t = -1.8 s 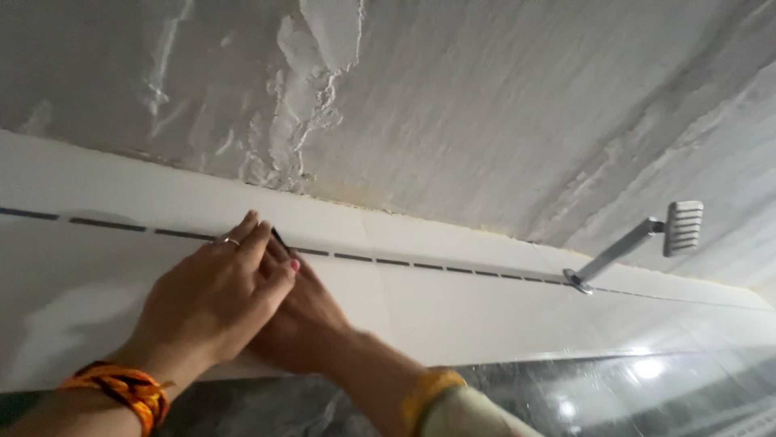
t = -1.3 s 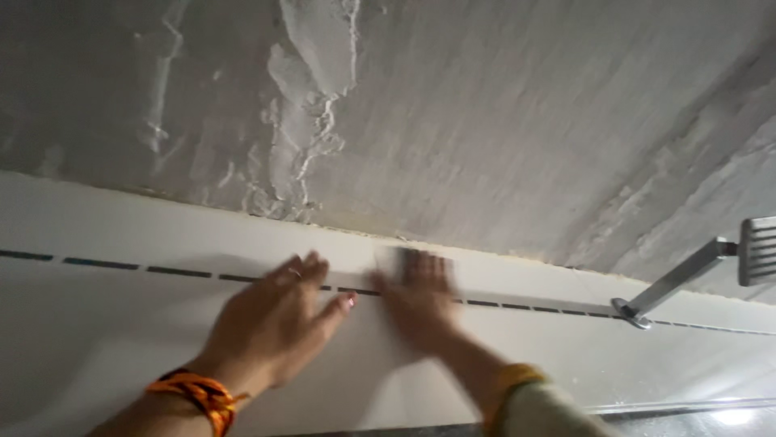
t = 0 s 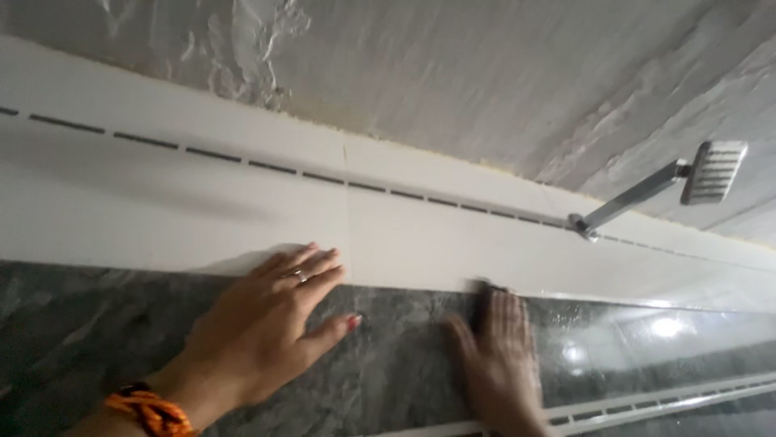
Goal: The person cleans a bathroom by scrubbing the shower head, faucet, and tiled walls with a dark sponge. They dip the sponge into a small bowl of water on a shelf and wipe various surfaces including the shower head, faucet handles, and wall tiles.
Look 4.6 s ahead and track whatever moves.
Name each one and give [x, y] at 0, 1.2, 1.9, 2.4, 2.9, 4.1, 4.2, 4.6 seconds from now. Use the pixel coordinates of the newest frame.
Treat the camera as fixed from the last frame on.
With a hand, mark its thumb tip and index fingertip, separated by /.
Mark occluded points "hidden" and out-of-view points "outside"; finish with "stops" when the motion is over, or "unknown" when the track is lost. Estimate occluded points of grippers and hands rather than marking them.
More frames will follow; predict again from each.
dark scrubbing sponge: [492, 303] outside hidden outside outside outside outside outside
right hand: [430, 319]/[490, 274] outside unknown

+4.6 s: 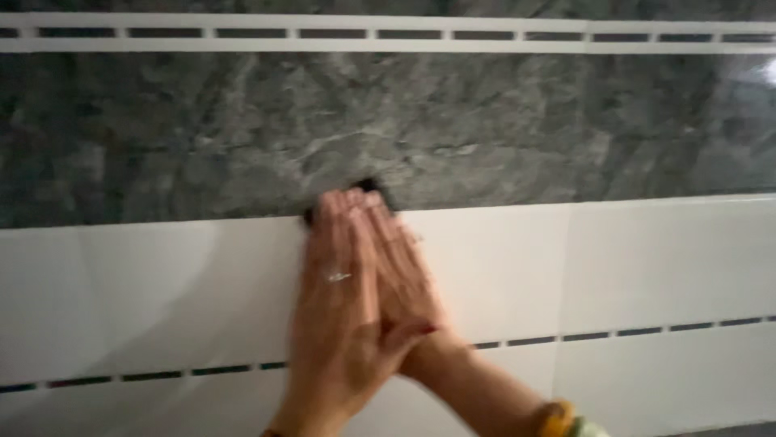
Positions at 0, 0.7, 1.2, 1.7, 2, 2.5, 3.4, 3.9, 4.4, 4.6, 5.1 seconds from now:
dark scrubbing sponge: [352, 206] [172, 252] [49, 213] [44, 291] [127, 208] [225, 281] [487, 279] [548, 213] [581, 348] [623, 255] [643, 351]
left hand: [437, 343]/[358, 237] [211, 398]/[146, 292] [122, 347]/[53, 246] [85, 401]/[6, 310] [163, 339]/[97, 235] [255, 412]/[195, 315] [516, 410]/[461, 306] [588, 345]/[529, 236] outside/[575, 358] [673, 401]/[611, 280] outside/[650, 356]
right hand: [343, 306]/[345, 233] [152, 341]/[152, 268] [71, 313]/[64, 228] [59, 369]/[16, 307] [117, 304]/[118, 220] [220, 356]/[209, 300] [439, 346]/[460, 292] [500, 294]/[535, 227] [524, 428]/[559, 344] [561, 330]/[608, 267] [576, 404]/[627, 344]

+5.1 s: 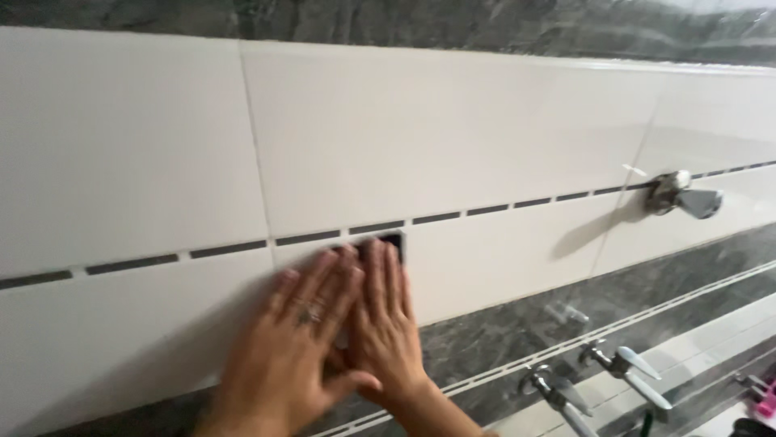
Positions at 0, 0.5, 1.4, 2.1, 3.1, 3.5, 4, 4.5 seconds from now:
dark scrubbing sponge: [373, 256] [502, 273] [461, 313] [277, 367] outside outside outside outside
left hand: [382, 380]/[355, 263] [497, 376]/[494, 274] [457, 393]/[466, 310] [265, 416]/[256, 366] outside outside outside outside
right hand: [315, 320]/[362, 249] [432, 275]/[490, 242] [420, 333]/[462, 289] [272, 414]/[259, 368] outside outside outside outside

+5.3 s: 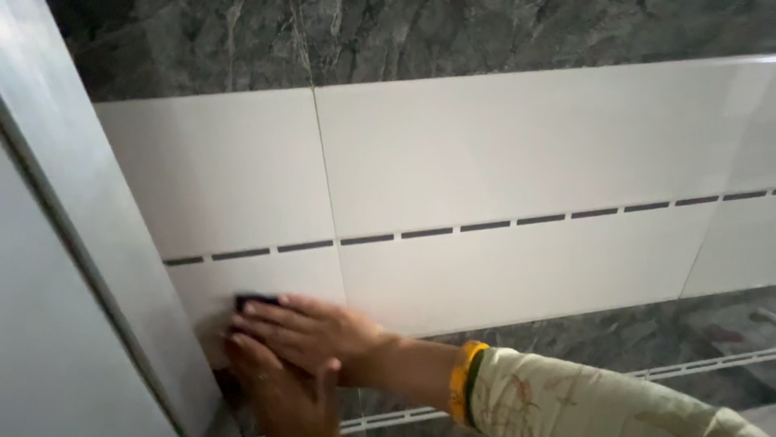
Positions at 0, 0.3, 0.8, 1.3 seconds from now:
dark scrubbing sponge: [258, 317] [262, 332] [326, 258] [527, 239]
left hand: [328, 356]/[236, 335] [336, 375]/[247, 351] [390, 345]/[311, 304] [552, 359]/[500, 276]
right hand: [288, 365]/[237, 339] [300, 384]/[243, 356] [349, 331]/[317, 288] [500, 311]/[511, 259]

